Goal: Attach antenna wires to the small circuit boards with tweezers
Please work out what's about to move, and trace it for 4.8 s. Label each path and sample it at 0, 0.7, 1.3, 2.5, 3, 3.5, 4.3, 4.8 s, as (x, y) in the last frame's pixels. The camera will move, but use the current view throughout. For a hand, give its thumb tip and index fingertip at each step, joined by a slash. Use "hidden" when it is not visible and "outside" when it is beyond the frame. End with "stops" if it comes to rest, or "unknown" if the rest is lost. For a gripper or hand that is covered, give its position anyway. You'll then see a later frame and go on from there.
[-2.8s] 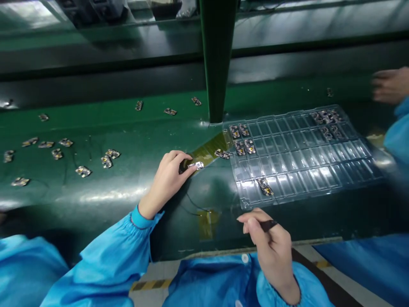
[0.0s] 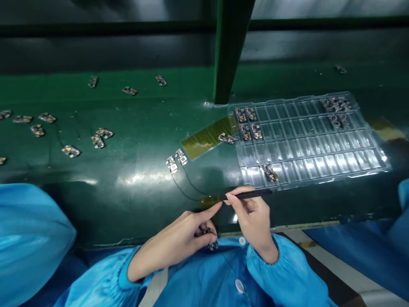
black tweezers: (248, 195) (347, 210) (264, 170) (264, 168) (264, 168) (265, 170) (234, 188) (232, 190)
small circuit board with antenna wire: (210, 240) (224, 168) (225, 171) (225, 172) (225, 173) (225, 172) (211, 175) (208, 165)
left hand: (217, 237)/(225, 199) (225, 171)/(222, 166) (228, 177)/(228, 169) (226, 177)/(227, 169) (226, 178)/(227, 170) (227, 178)/(227, 172) (223, 175)/(219, 169) (210, 162)/(202, 160)
right hand: (230, 195)/(229, 195) (300, 191)/(306, 193) (241, 168)/(245, 168) (243, 167)/(247, 167) (242, 166)/(247, 166) (240, 169)/(244, 168) (224, 185)/(222, 190) (226, 187)/(223, 191)

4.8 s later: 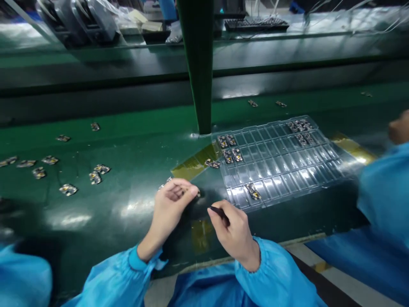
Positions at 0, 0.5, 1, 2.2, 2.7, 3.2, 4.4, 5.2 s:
black tweezers: (219, 213) (219, 210) (222, 212) (240, 234) (234, 228) (232, 223) (233, 218) (284, 207)
small circuit board with antenna wire: (193, 193) (151, 118) (121, 134) stops
small circuit board with antenna wire: (212, 164) (212, 164) (213, 164) (202, 196) (207, 195) (208, 216) (207, 274) (208, 211)
left hand: (197, 188)/(190, 187) (154, 115)/(151, 117) (211, 168)/(212, 162) (205, 198)/(202, 190) (210, 200)/(208, 185) (210, 217)/(211, 204) (207, 277)/(214, 229) (210, 214)/(213, 205)
right hand: (212, 211)/(210, 215) (217, 207)/(214, 215) (217, 208)/(214, 215) (236, 230)/(222, 237) (220, 228)/(219, 228) (220, 223)/(221, 220) (220, 220)/(220, 220) (266, 203)/(270, 203)

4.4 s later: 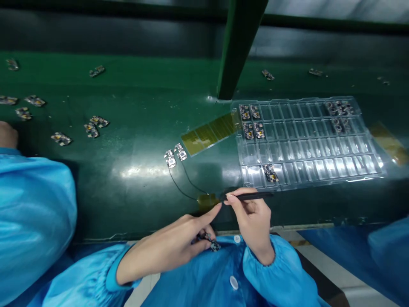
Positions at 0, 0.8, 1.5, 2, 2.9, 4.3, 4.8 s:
black tweezers: (246, 196) (330, 194) (268, 167) (268, 167) (268, 177) (276, 189) (271, 189)
small circuit board with antenna wire: (211, 243) (224, 185) (227, 172) (226, 172) (221, 170) hidden (122, 70)
left hand: (210, 245)/(221, 203) (224, 188)/(226, 179) (232, 181)/(229, 170) (231, 180)/(230, 170) (228, 174)/(223, 170) unknown
right hand: (231, 196)/(231, 196) (305, 186)/(306, 188) (249, 165)/(252, 165) (248, 164)/(252, 166) (240, 173)/(246, 171) (258, 180)/(252, 181) (250, 181)/(247, 181)

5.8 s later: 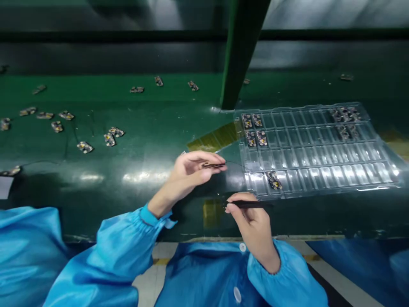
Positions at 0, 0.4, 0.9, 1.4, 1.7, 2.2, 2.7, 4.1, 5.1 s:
black tweezers: (247, 205) (244, 208) (246, 209) (250, 205) (252, 204) (266, 203) (273, 182) (261, 176) (273, 216)
small circuit board with antenna wire: (212, 165) (226, 187) (228, 190) (219, 181) (219, 181) (214, 186) (222, 179) (223, 186) (212, 182)
left hand: (217, 178)/(214, 169) (235, 194)/(238, 190) (236, 195)/(241, 190) (226, 201)/(231, 181) (225, 210)/(233, 182) (222, 198)/(226, 181) (231, 187)/(230, 174) (231, 194)/(235, 180) (225, 182)/(218, 173)
right hand: (232, 204)/(230, 202) (233, 209)/(232, 205) (232, 209)/(231, 207) (232, 204)/(230, 204) (233, 205)/(232, 205) (250, 198)/(251, 199) (250, 181)/(252, 181) (240, 176)/(243, 176) (243, 196)/(244, 194)

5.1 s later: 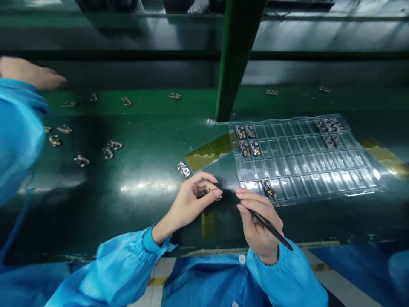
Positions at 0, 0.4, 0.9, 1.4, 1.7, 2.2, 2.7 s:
black tweezers: (268, 225) (263, 214) (257, 209) (261, 209) (261, 208) (247, 219) (246, 220)
small circuit board with antenna wire: (210, 194) (180, 132) (197, 90) (189, 96) stops
small circuit board with antenna wire: (184, 169) (184, 169) (184, 169) (184, 169) (182, 171) (167, 173) hidden
left hand: (223, 192)/(215, 184) (184, 132)/(179, 130) (196, 90)/(195, 91) (187, 147)/(184, 142) (186, 172)/(182, 165) (177, 170)/(173, 167) (219, 259)/(227, 237)
right hand: (239, 205)/(240, 204) (241, 203)/(242, 202) (237, 200)/(238, 198) (238, 203)/(240, 201) (239, 202)/(239, 201) (231, 221)/(229, 216) (232, 219)/(229, 216)

